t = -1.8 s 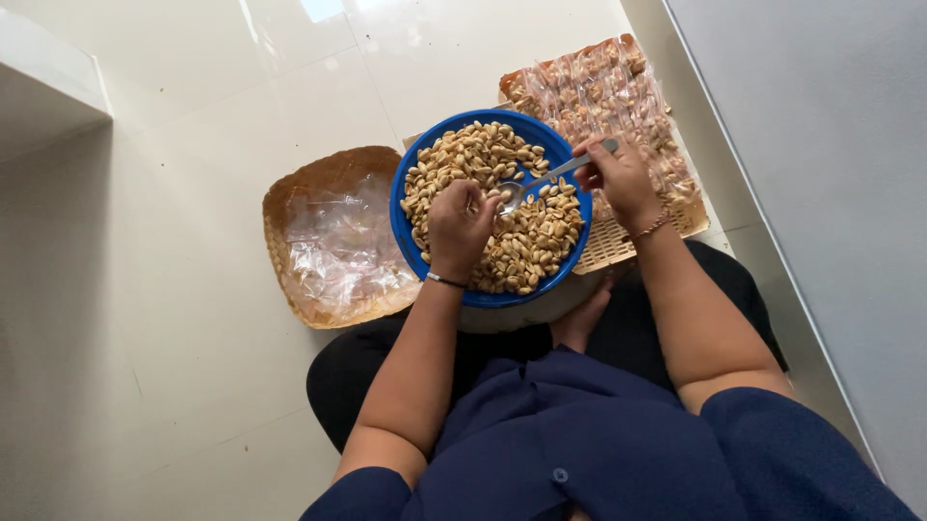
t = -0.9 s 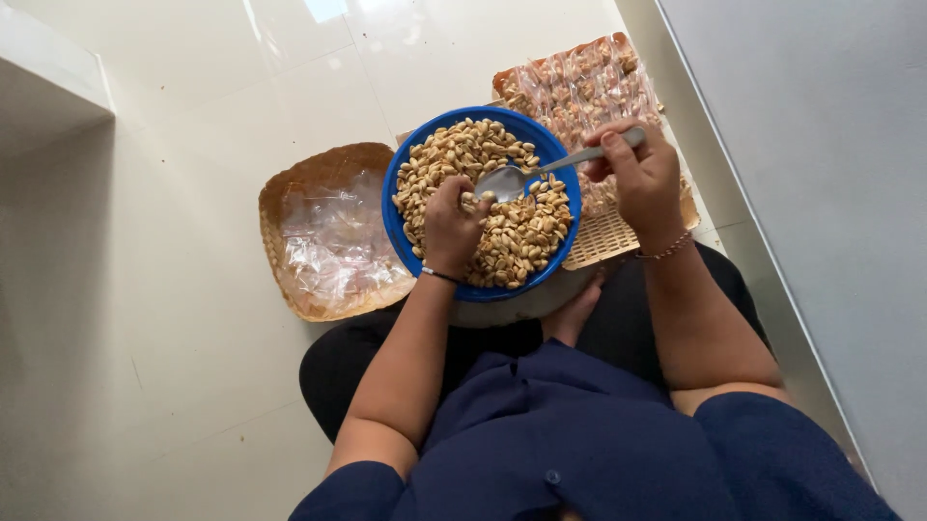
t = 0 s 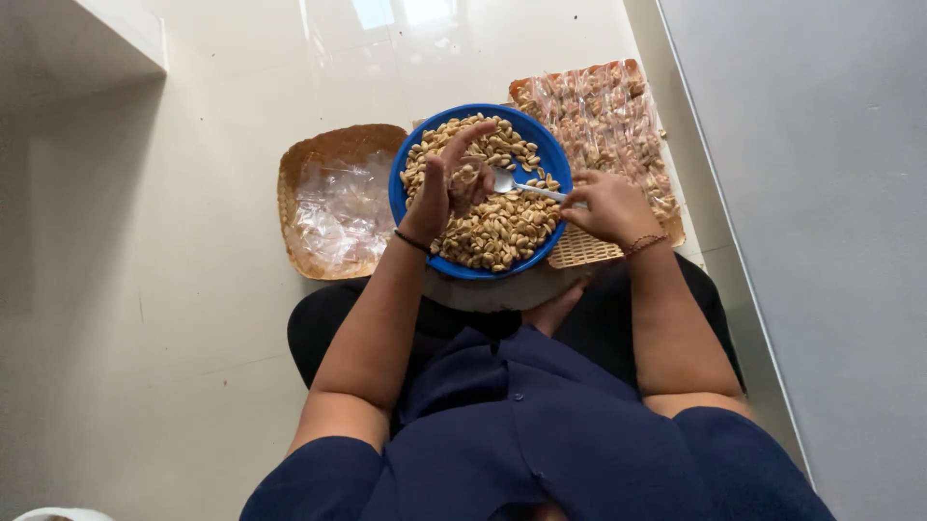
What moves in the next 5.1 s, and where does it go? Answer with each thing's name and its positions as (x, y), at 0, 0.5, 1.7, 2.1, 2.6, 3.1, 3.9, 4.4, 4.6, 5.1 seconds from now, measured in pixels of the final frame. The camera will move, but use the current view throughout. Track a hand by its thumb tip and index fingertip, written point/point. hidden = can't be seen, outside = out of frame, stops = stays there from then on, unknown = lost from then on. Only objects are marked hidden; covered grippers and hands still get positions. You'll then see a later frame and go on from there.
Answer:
small clear plastic bag: (468, 185) (500, 190) (506, 183) (501, 187) (502, 188) (495, 193) (494, 199) (514, 195) (560, 189) (638, 218)
left hand: (426, 155)/(492, 127) (510, 211)/(506, 151) (519, 200)/(511, 178) (512, 194)/(507, 176) (507, 196)/(503, 181) (503, 204)/(495, 193) (484, 194)/(483, 192) (512, 220)/(501, 187) (492, 204)/(476, 167) (406, 188)/(399, 177)
right hand: (557, 214)/(564, 210) (505, 188)/(502, 189) (522, 179)/(521, 180) (516, 185)/(514, 188) (513, 199)/(507, 185) (509, 204)/(499, 188) (511, 206)/(501, 193) (502, 206)/(507, 202) (556, 187)/(562, 185) (644, 216)/(647, 212)

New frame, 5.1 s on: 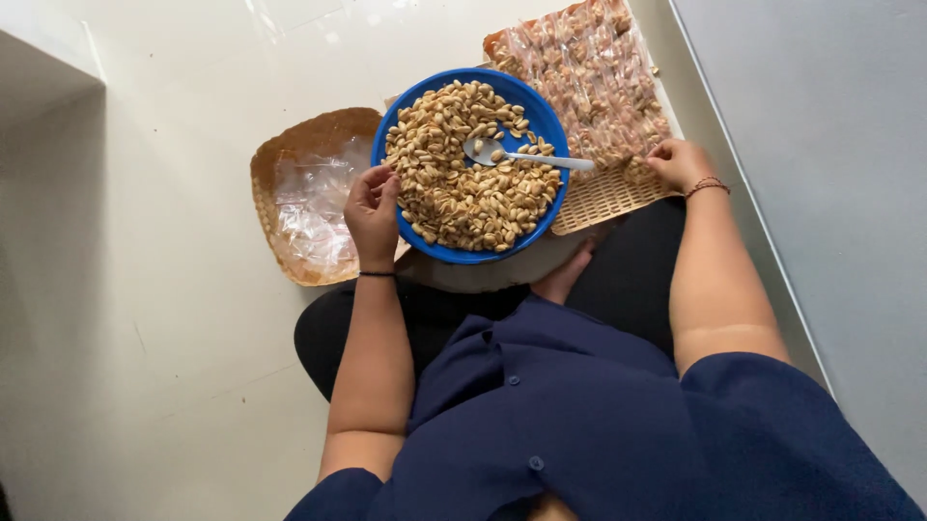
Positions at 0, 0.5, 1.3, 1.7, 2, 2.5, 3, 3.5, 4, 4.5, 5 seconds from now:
small clear plastic bag: (642, 169) (668, 169) stops
small clear plastic bag: hidden hidden hidden hidden hidden (309, 207) (473, 166) (480, 176) (479, 179) (476, 185) (473, 188)
left hand: (395, 177)/(386, 166) (339, 190)/(335, 186) (392, 234)/(394, 236) (396, 240)/(388, 229) (378, 227)/(378, 225) (318, 194)/(317, 205) (462, 181)/(447, 171) (463, 178)/(453, 182) (428, 180)/(421, 168) (465, 192)/(463, 191) (467, 191)/(469, 191)
right hand: (645, 163)/(647, 159) (555, 183)/(550, 180) outside/(707, 495) (651, 243)/(575, 229) (622, 216)/(570, 206) (559, 185)/(535, 185) (478, 200)/(475, 168) (495, 161)/(496, 152) (497, 161)/(498, 151) (471, 209)/(480, 193) (478, 208)/(481, 194)

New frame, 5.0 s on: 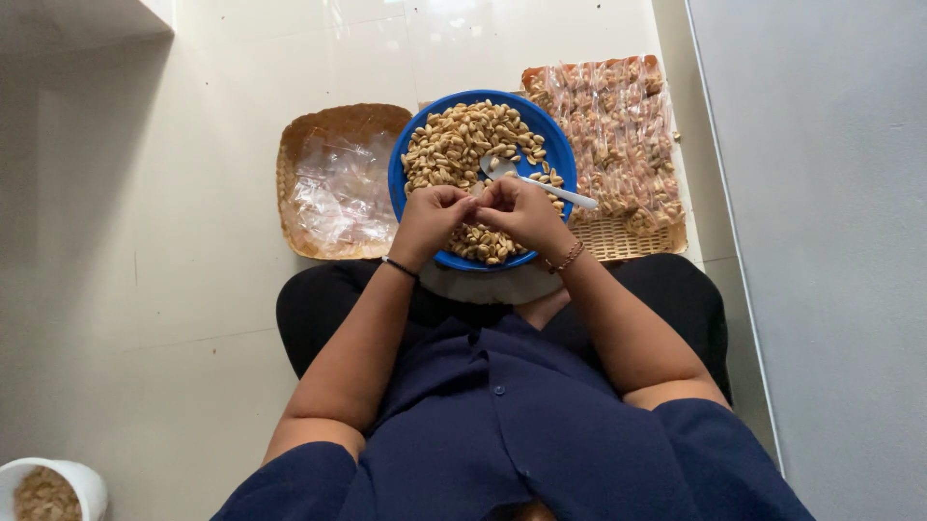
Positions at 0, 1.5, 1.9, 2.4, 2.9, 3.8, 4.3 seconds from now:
metal spoon: (537, 185) (537, 185) (537, 185) (535, 175) (541, 156) (572, 150) (576, 154)
small clear plastic bag: (477, 197) (477, 206) (469, 207) (444, 202) (439, 200) (455, 185) (490, 183)
left hand: (470, 200)/(473, 200) (487, 207)/(483, 191) (500, 205)/(483, 202) (477, 192)/(460, 197) (475, 190)/(456, 193) (485, 179)/(468, 185) (512, 180)/(499, 176)
right hand: (476, 215)/(482, 204) (482, 203)/(479, 191) (517, 181)/(517, 162) (585, 197)/(587, 179) (577, 134)/(554, 144) (619, 127)/(593, 140) (613, 128)/(586, 142)

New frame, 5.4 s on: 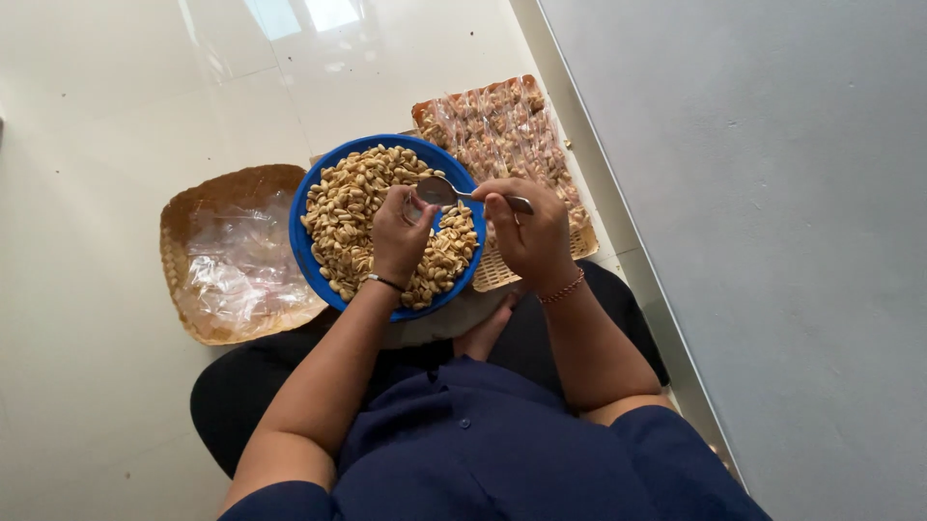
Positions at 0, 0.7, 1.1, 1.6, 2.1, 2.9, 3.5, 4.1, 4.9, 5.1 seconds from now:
metal spoon: (472, 197) (485, 190) (463, 208) (483, 188) (462, 212) (442, 228) (438, 234) (454, 241) (435, 248) (451, 249)
small clear plastic bag: (413, 210) (407, 212) (395, 214) (374, 231) (406, 234) (402, 233) (404, 235) (391, 230) (387, 224) (385, 220)
left hand: (432, 207)/(419, 201) (444, 199)/(425, 201) (426, 200)/(408, 204) (398, 224)/(381, 229) (421, 237)/(409, 228) (416, 233)/(404, 223) (414, 230)/(404, 222) (407, 229)/(383, 209) (413, 227)/(375, 204) (401, 221)/(369, 200)
right hand: (491, 196)/(474, 196) (491, 171)/(497, 189) (460, 192)/(449, 206) (517, 160)/(496, 173) (487, 182)/(468, 197) (455, 216)/(444, 222) (451, 229)/(437, 232) (465, 228)/(452, 234) (449, 266)/(441, 269) (460, 264)/(456, 264)

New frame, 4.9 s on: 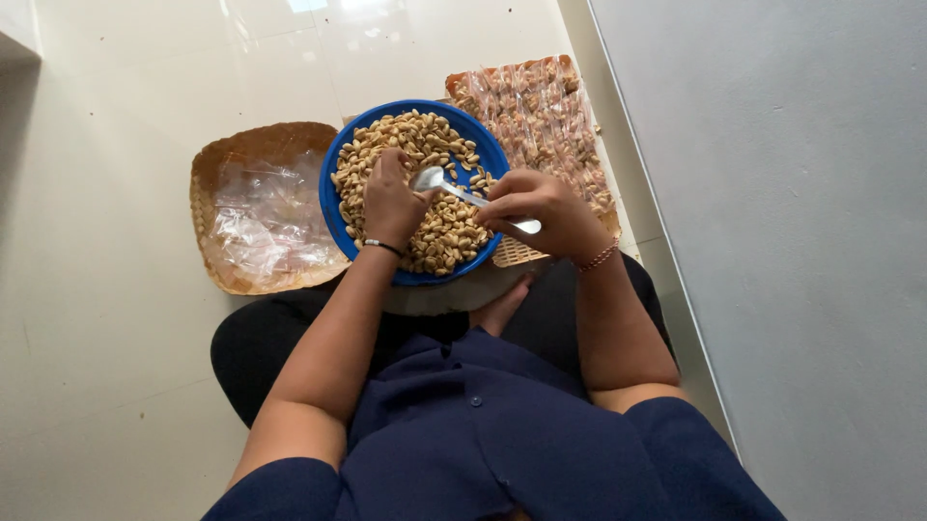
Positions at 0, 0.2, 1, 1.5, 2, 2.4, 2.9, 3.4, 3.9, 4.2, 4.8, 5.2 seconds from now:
metal spoon: (472, 200) (488, 203) (443, 216) (446, 225) stops
small clear plastic bag: (416, 185) (414, 181) (422, 186) (447, 185) (443, 197) (443, 200) (441, 208) stops
left hand: (441, 192)/(406, 164) (430, 183)/(401, 159) (430, 169)/(432, 145) (469, 196)/(454, 150) (450, 190)/(453, 179) (446, 195)/(447, 185) (439, 201)/(444, 198) stops
right hand: (484, 220)/(476, 222) (495, 219)/(491, 219) (446, 256)/(445, 252) (444, 201)/(447, 198) (454, 188)/(455, 175) (448, 197)/(451, 187) (446, 205)/(449, 199) (448, 207)/(448, 204) (461, 182)/(460, 191) (448, 196)/(445, 191) (445, 205)/(443, 194) (445, 210)/(443, 201)

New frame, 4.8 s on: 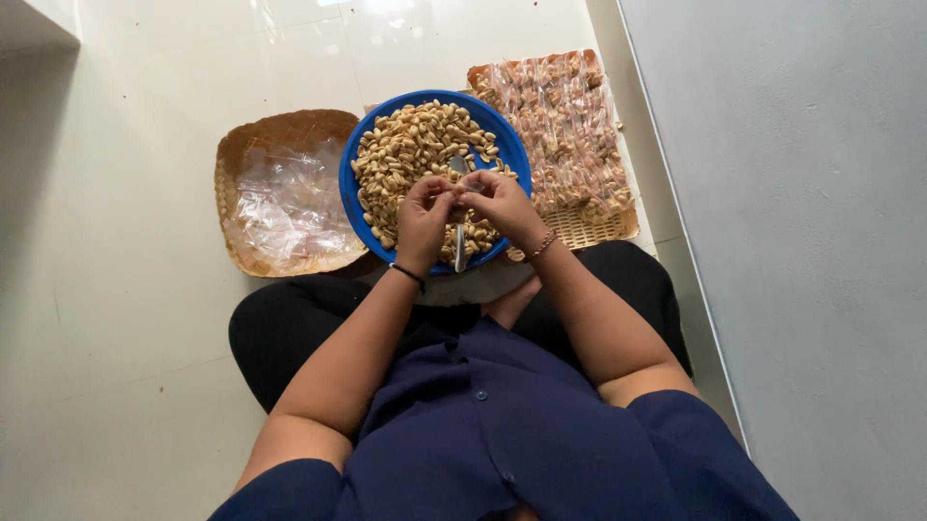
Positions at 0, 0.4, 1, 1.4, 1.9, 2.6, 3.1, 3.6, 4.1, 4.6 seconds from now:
small clear plastic bag: (456, 201) (457, 203) (458, 202) (456, 187) (456, 184) (457, 186) (458, 199) (600, 210) (588, 206) (584, 206)
left hand: (454, 191)/(454, 188) (452, 190)/(454, 191) (456, 193)/(456, 188) (460, 197)/(448, 175) (458, 196)/(453, 180) (468, 200)/(461, 185) (468, 205)/(464, 195) (377, 160)/(373, 148) (315, 166)/(308, 157) (347, 221)/(349, 226)
right hand: (460, 198)/(458, 187) (460, 203)/(459, 194) (463, 192)/(460, 190) (459, 198)/(459, 176) (455, 199)/(459, 181) (460, 197)/(465, 168) (458, 200)/(463, 181) (590, 212)/(603, 209) (580, 208)/(592, 197) (579, 197)/(586, 191)

